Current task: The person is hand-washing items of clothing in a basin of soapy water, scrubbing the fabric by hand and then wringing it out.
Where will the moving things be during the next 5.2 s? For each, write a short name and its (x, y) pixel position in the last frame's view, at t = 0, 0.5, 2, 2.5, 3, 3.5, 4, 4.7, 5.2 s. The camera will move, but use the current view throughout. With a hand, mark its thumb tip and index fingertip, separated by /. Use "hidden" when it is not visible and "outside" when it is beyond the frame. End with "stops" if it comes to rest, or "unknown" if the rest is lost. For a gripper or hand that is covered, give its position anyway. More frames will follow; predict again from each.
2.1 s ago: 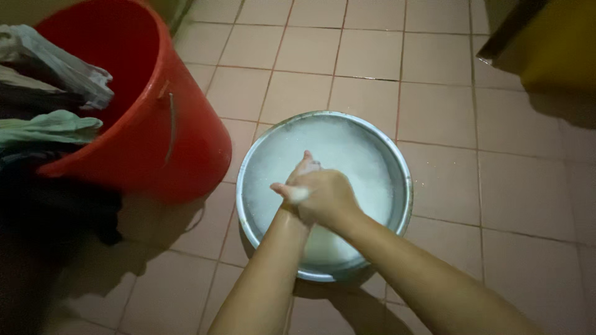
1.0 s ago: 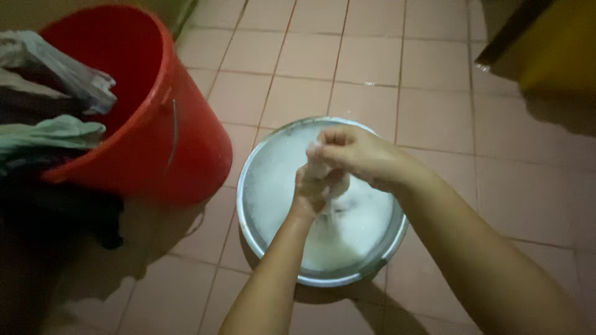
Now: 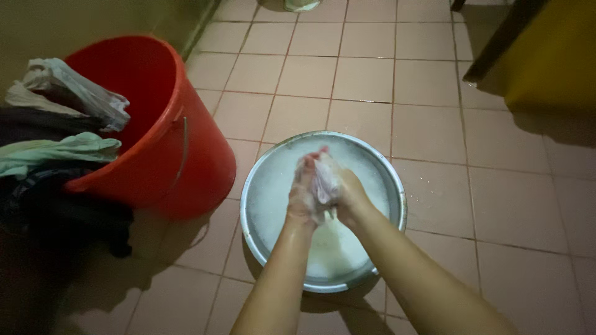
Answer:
light purple garment: (324, 182) (328, 200) (314, 186) (303, 173) (288, 203) outside outside (41, 137) (41, 137)
left hand: (310, 160)/(320, 155) (335, 168)/(326, 168) (313, 164)/(301, 163) (277, 191)/(275, 182) (294, 198)/(290, 162) (52, 209)/outside outside (313, 227)/(313, 214) (273, 212)/(274, 208)
right hand: (322, 162)/(316, 164) (338, 173)/(306, 185) (331, 184)/(328, 175) (327, 181)/(322, 162) (271, 160)/(268, 160) outside (119, 99)/(110, 89) (333, 238)/(330, 226) (327, 165)/(325, 166)

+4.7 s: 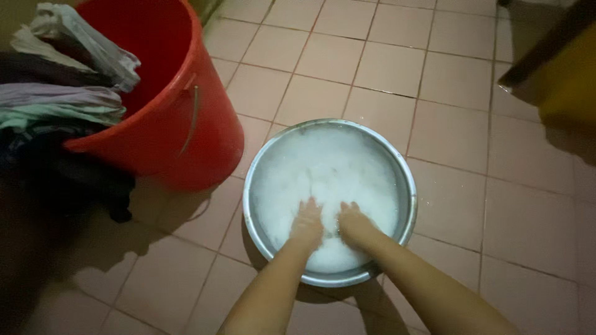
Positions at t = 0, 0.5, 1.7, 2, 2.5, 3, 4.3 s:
dark pink garment: hidden (329, 192) (317, 202) (318, 201) (326, 211) (334, 200) (351, 204)
left hand: (324, 220)/(325, 207) (286, 201)/(287, 197) (312, 172)/(306, 167) (308, 167)/(315, 170) (324, 175)/(329, 181) (317, 182)/(297, 183) (315, 185)/(332, 192)
right hand: (343, 233)/(341, 220) (353, 162)/(349, 162) (337, 192)/(328, 176) (326, 220)/(326, 218) (341, 179)/(340, 180) (345, 173)/(357, 181) (320, 185)/(323, 195)

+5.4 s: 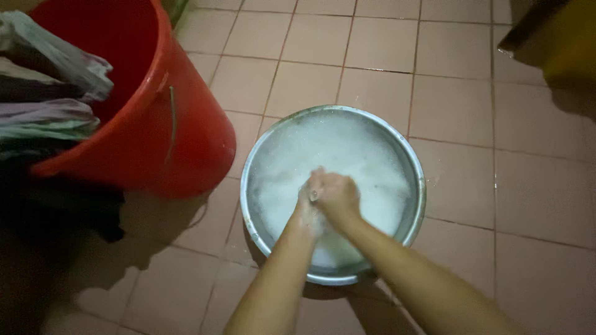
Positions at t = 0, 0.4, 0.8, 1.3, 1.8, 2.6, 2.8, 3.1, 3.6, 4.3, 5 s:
dark pink garment: (332, 195) (327, 195) (333, 177) (330, 184) (327, 192) (353, 197) (329, 201) (326, 201) (320, 201) (325, 213) (341, 176)
left hand: (320, 168)/(337, 173) (327, 165)/(338, 190) (297, 182)/(300, 184) (323, 169)/(330, 174) (323, 186)/(321, 196) (326, 174)/(336, 180) (329, 185)/(333, 191) (319, 199)/(315, 199) (305, 160)/(318, 175) (327, 171)/(338, 179) (307, 169)/(322, 174)
right hand: (318, 172)/(322, 185) (324, 163)/(329, 155) (353, 162)/(342, 160) (303, 181)/(310, 190) (328, 175)/(333, 177) (313, 171)/(319, 182) (330, 172)/(334, 177) (338, 200)/(338, 185) (315, 174)/(313, 179) (321, 178)/(323, 184) (369, 145)/(355, 143)

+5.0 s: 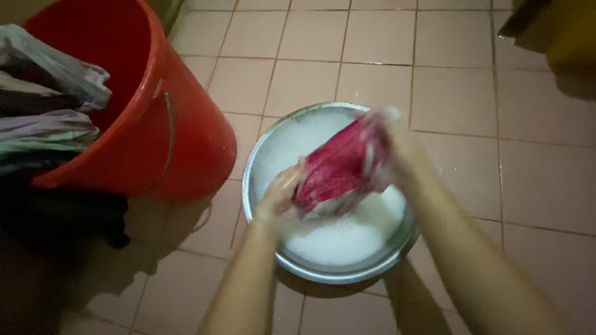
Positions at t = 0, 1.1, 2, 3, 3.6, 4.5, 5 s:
dark pink garment: (340, 167) (331, 192) (334, 199) (324, 175) (338, 212) (329, 191) (332, 211)
left hand: (305, 163)/(321, 168) (328, 194)/(322, 190) (329, 162)/(339, 174) (310, 156)/(313, 169) (325, 166)/(339, 174) (323, 179)/(323, 186) (320, 147)/(337, 159)
right hand: (366, 134)/(352, 133) (335, 175)/(343, 165) (321, 161)/(322, 170) (340, 157)/(338, 166) (318, 160)/(322, 167) (344, 184)/(339, 179) (308, 155)/(318, 164)

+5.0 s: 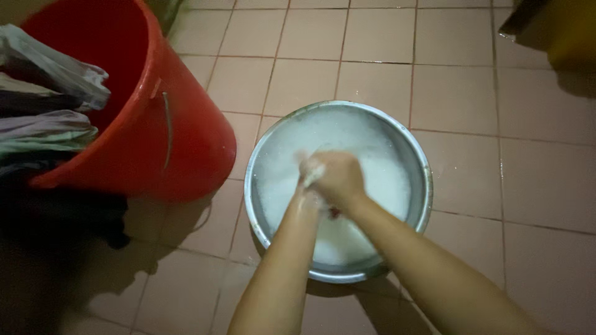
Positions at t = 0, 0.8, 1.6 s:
dark pink garment: (332, 210) (336, 155) (337, 201)
left hand: (320, 147)/(337, 159) (308, 154)/(339, 166) (332, 209)/(322, 212)
right hand: (309, 155)/(318, 164) (362, 121)/(348, 130) (345, 209)/(331, 195)

